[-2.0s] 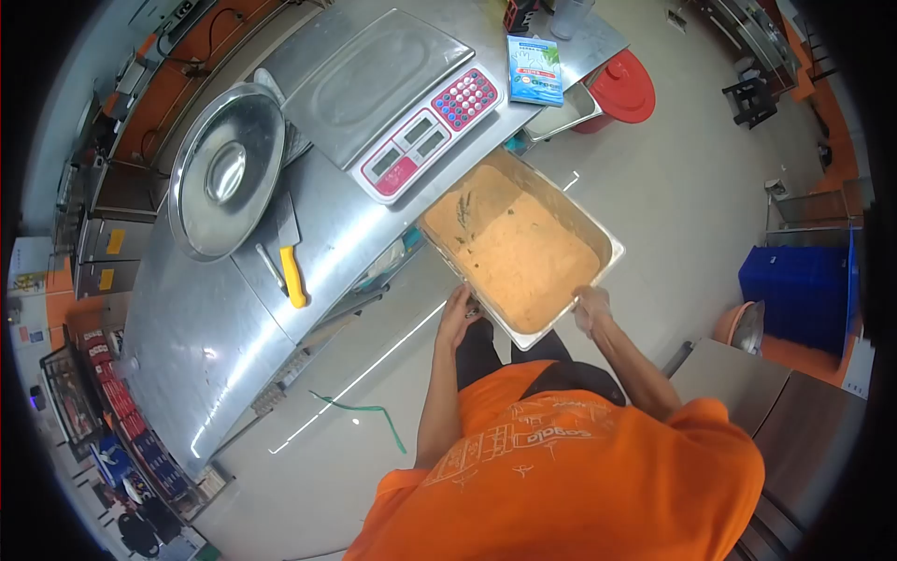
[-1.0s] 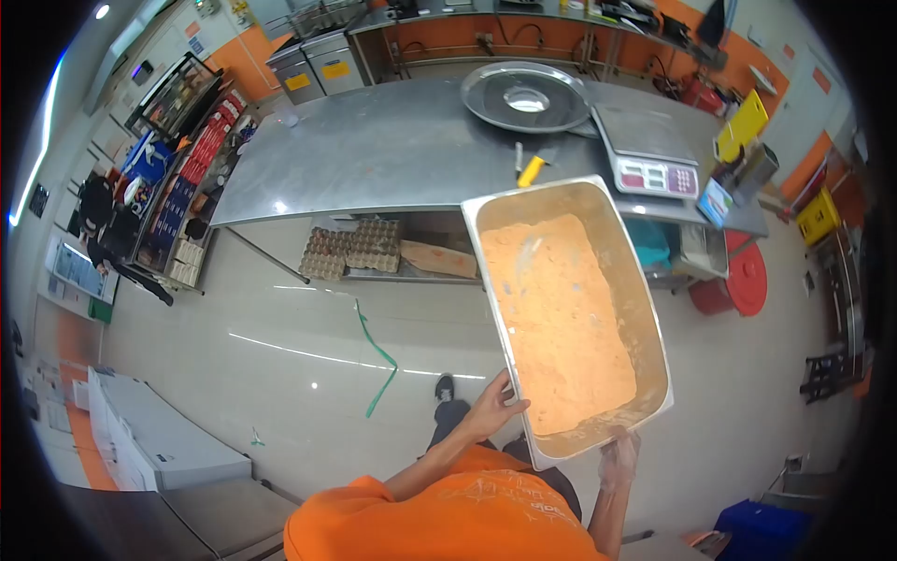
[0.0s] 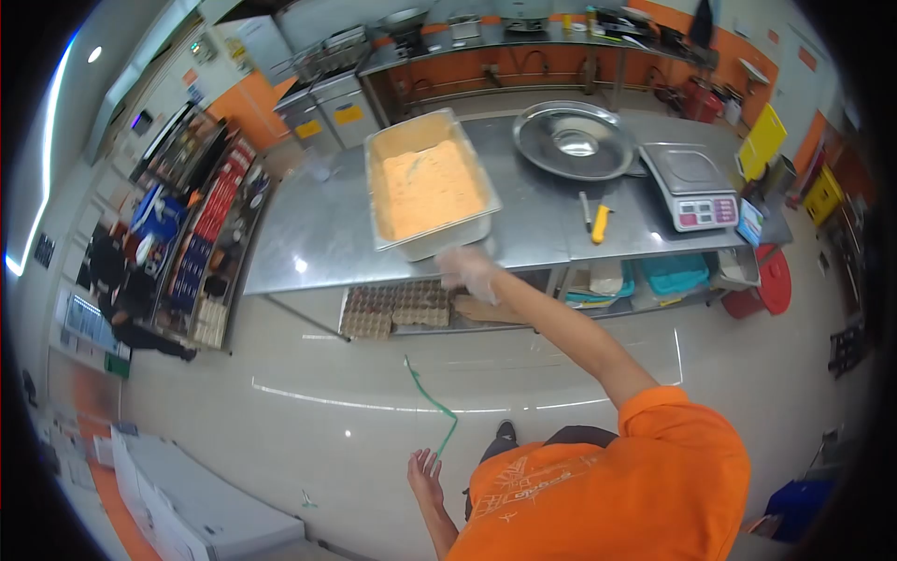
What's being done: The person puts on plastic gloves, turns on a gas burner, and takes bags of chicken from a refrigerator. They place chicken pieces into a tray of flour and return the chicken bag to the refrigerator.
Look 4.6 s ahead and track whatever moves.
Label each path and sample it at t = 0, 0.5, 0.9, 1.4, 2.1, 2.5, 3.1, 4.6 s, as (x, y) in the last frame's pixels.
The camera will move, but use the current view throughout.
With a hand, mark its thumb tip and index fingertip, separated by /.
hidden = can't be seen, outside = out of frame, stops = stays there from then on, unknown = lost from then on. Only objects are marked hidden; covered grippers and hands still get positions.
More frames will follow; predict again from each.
blue glove packet: (750, 222) (750, 222) (750, 222) (748, 226) (755, 228) (759, 245) (760, 239) (758, 211)
clear plastic glove: hidden hidden hidden hidden (765, 219) (766, 224) (775, 209) (777, 186)
left hand: (411, 453)/(421, 448) (627, 312)/(625, 314) (775, 243)/(770, 230) (759, 236)/(755, 208) (764, 239)/(762, 209) (769, 256)/(767, 226) (771, 247)/(768, 219) (770, 183)/(765, 186)
right hand: (445, 253)/(438, 254) (729, 379)/(722, 378) (790, 380)/(785, 380) (773, 219)/(773, 220) (766, 209)/(764, 211) (768, 212)/(767, 216) (778, 198)/(776, 199) (784, 183)/(782, 183)

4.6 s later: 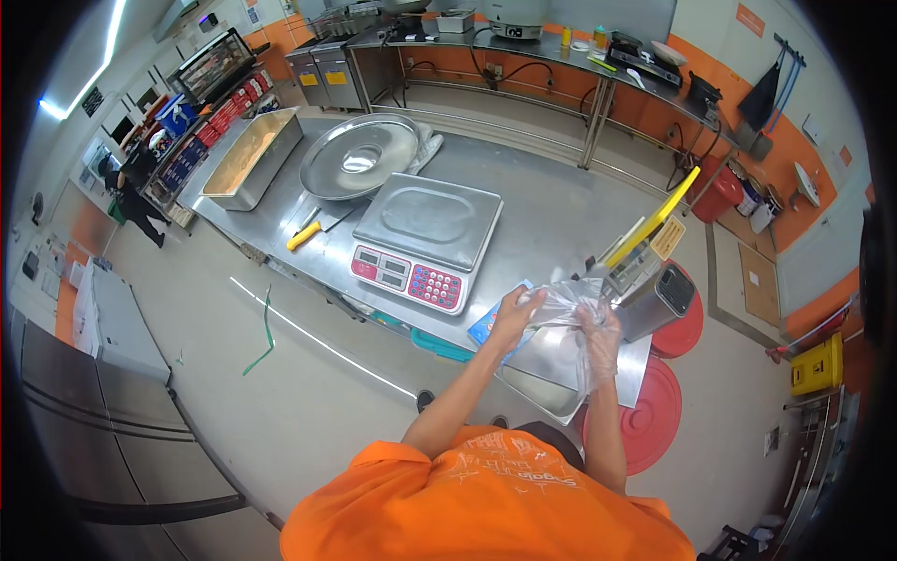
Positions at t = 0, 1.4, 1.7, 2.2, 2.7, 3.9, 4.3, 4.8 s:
clear plastic glove: (565, 302) (559, 330) (541, 339) (372, 335) (285, 390) (131, 356) (115, 349) (109, 348)
left hand: (544, 288)/(542, 289) (557, 306)/(552, 296) (554, 295)/(549, 293) (344, 332)/(347, 327) (278, 391)/(280, 391) (136, 359)/(134, 358) (115, 359)/(119, 354) (106, 352)/(113, 345)
right hand: (580, 304)/(581, 303) (578, 301)/(581, 288) (550, 318)/(550, 316) (554, 285)/(554, 276) (342, 310)/(341, 280) (134, 350)/(130, 349) (118, 353)/(113, 354) (112, 349)/(113, 349)

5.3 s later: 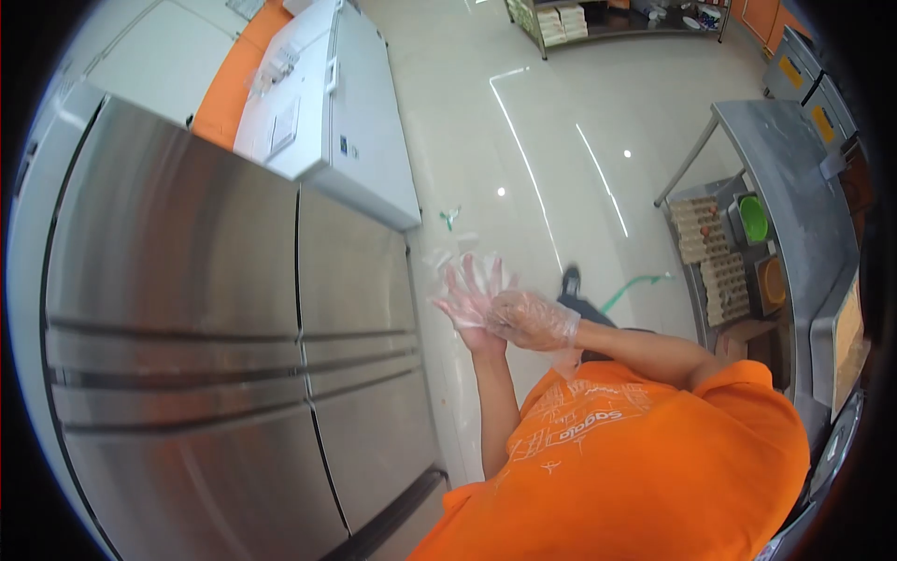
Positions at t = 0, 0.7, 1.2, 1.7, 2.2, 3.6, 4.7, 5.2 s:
left hand: (431, 300)/(448, 259) (552, 18)/(546, 31) (687, 10)/(688, 20) (703, 37)/(698, 41) (803, 105)/(800, 107) unknown
right hand: (493, 325)/(494, 321) (585, 34)/(583, 5) (710, 8)/(709, 12) unknown

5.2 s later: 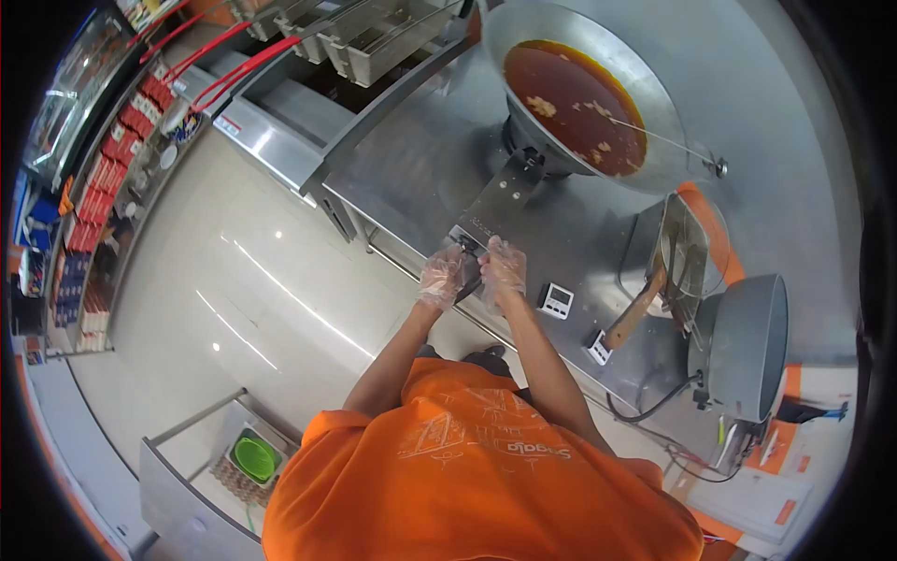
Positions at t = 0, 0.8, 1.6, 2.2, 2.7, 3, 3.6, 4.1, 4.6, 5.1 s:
black gas burner knob: (458, 248) (269, 237) (420, 256) (416, 263) (442, 253) (453, 247) (460, 244) (462, 244) stops
left hand: (463, 253)/(458, 250) (461, 243)/(466, 255) (465, 258)/(463, 258) (445, 243)/(454, 256) (443, 248)/(456, 258) (442, 248)/(456, 257) (454, 255)/(461, 260) (457, 267)/(458, 261) (456, 258)/(462, 257) (455, 252)/(464, 255)

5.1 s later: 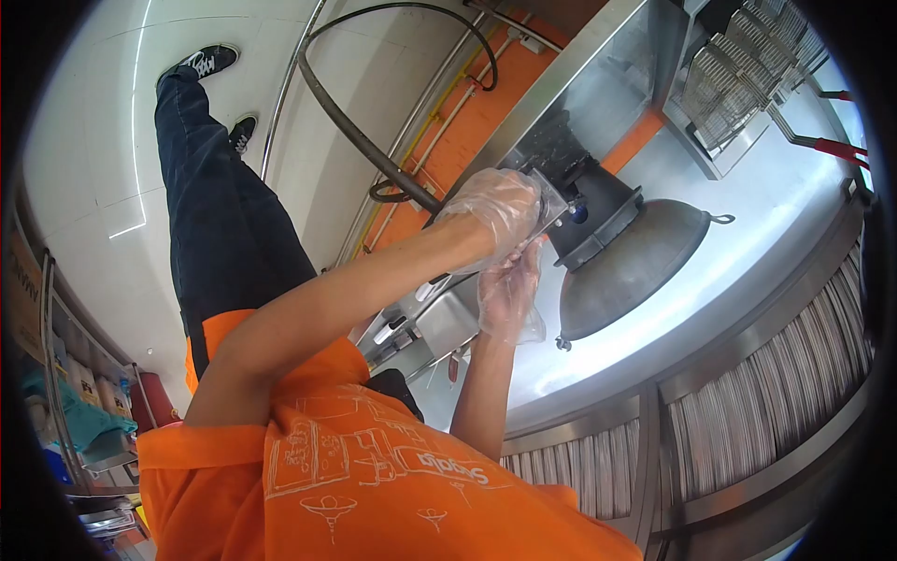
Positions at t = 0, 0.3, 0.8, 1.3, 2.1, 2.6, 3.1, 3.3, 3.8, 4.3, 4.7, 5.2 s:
left hand: (527, 206)/(509, 204) (529, 203)/(510, 202) (532, 202)/(513, 201) (509, 226)/(509, 215) (515, 223)/(492, 212) unknown
right hand: (538, 238)/(535, 232) (538, 239)/(533, 235) (538, 239)/(531, 236) (538, 240)/(529, 230) (531, 259)/(522, 249) unknown

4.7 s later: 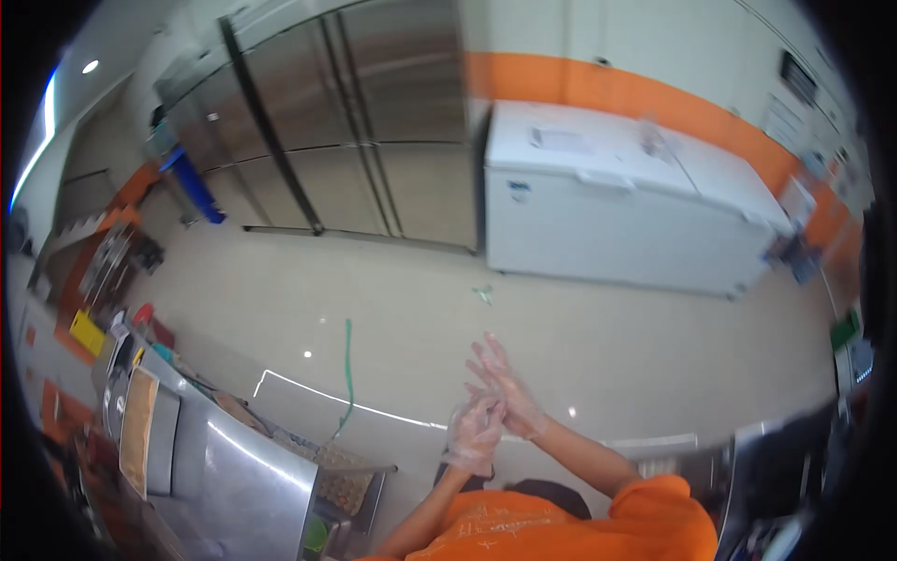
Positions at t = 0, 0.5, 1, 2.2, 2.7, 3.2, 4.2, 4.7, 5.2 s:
steel refrigerator door: (341, 189) (341, 189) (341, 189) (315, 179) (273, 215) (293, 196) stops
plastic bag of chicken: hidden hidden hidden hidden (348, 158) (372, 164) (371, 162) (362, 161) (361, 158)
left hand: (504, 404)/(502, 400) (464, 223)/(463, 218) (371, 150)/(371, 151) (320, 179)/(323, 185) (222, 226)/(221, 229) (302, 225)/(307, 233) (305, 227)/(312, 235) (310, 228)/(319, 234) (333, 234)/(343, 239)
right hand: (495, 357)/(492, 334) (460, 198)/(456, 202) (377, 127)/(379, 127) (371, 199)/(379, 205) (347, 176)/(351, 175) (369, 161)/(374, 160) (363, 152)/(366, 151) (347, 149)/(347, 148) (349, 155)/(349, 154)

